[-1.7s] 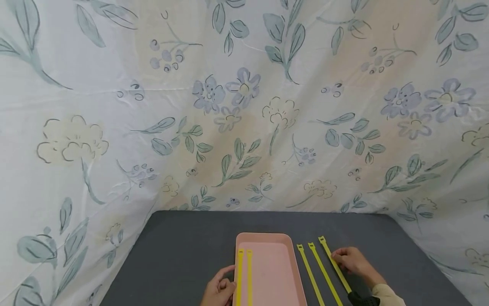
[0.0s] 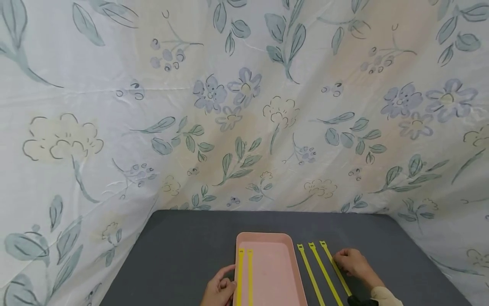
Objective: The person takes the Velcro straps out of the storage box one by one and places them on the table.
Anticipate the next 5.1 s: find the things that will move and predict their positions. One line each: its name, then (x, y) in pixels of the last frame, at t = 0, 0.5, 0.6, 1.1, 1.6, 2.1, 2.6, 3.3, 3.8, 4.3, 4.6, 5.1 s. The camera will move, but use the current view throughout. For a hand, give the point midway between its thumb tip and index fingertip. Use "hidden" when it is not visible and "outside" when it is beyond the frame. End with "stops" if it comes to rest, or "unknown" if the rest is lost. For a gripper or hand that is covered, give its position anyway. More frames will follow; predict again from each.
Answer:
right hand: (337, 260) (327, 236) (323, 231) (308, 218) (290, 214) (274, 219) (262, 228) (258, 246) (257, 266) (256, 273) stops

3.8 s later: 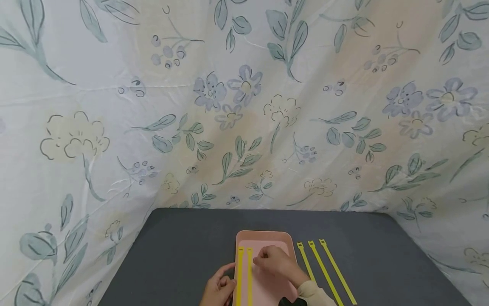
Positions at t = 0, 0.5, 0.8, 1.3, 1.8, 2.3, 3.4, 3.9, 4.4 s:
yellow Velcro strap: (250, 278) (250, 278) (251, 279) (251, 278) (255, 278) (261, 279) (262, 271) (265, 260) (269, 247)
right hand: (258, 265) (256, 273) (255, 276) (255, 276) (256, 275) (258, 273) (261, 264) (264, 253) (268, 236)

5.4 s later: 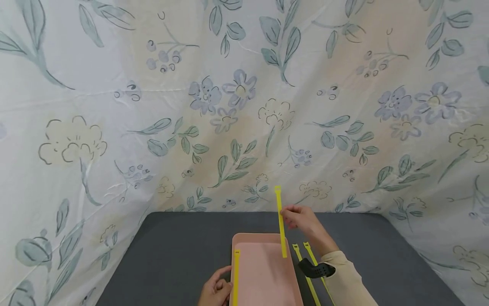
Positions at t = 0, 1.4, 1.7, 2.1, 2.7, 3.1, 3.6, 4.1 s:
yellow Velcro strap: (281, 222) (340, 216) (354, 219) (362, 226) (350, 244) (344, 250) (342, 258) (344, 262)
right hand: (283, 212) (340, 205) (354, 208) (361, 216) (349, 237) (344, 246) (343, 255) (343, 257)

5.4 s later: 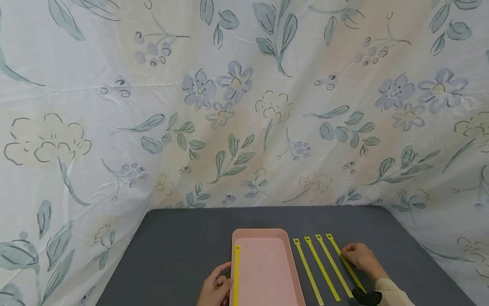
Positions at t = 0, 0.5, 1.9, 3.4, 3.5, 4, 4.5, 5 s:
right hand: (346, 256) (345, 250) (300, 197) (254, 220) (253, 223) (247, 239) (241, 254) (239, 267)

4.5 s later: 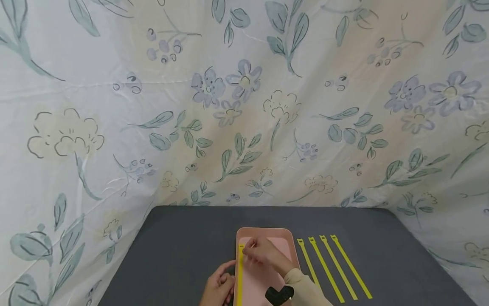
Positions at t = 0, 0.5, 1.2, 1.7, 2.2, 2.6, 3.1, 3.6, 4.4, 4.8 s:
yellow Velcro strap: (240, 275) (240, 275) (245, 277) (250, 278) (257, 275) (259, 274) (256, 271) (256, 260) (262, 234) (266, 225)
right hand: (245, 254) (243, 266) (251, 268) (252, 269) (252, 267) (253, 269) (252, 262) (253, 250) (258, 223) (262, 212)

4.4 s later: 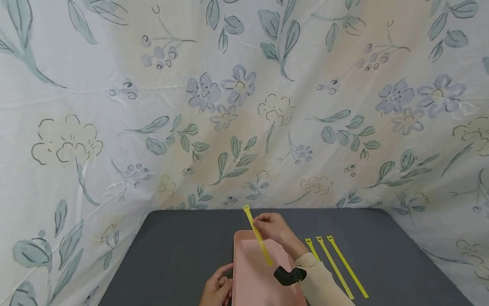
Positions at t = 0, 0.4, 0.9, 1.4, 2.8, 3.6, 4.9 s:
yellow Velcro strap: (258, 235) (263, 226) (272, 217) (291, 214) (343, 215) (353, 232) (358, 259)
right hand: (255, 224) (259, 213) (268, 205) (285, 200) (338, 202) (350, 222) (355, 252)

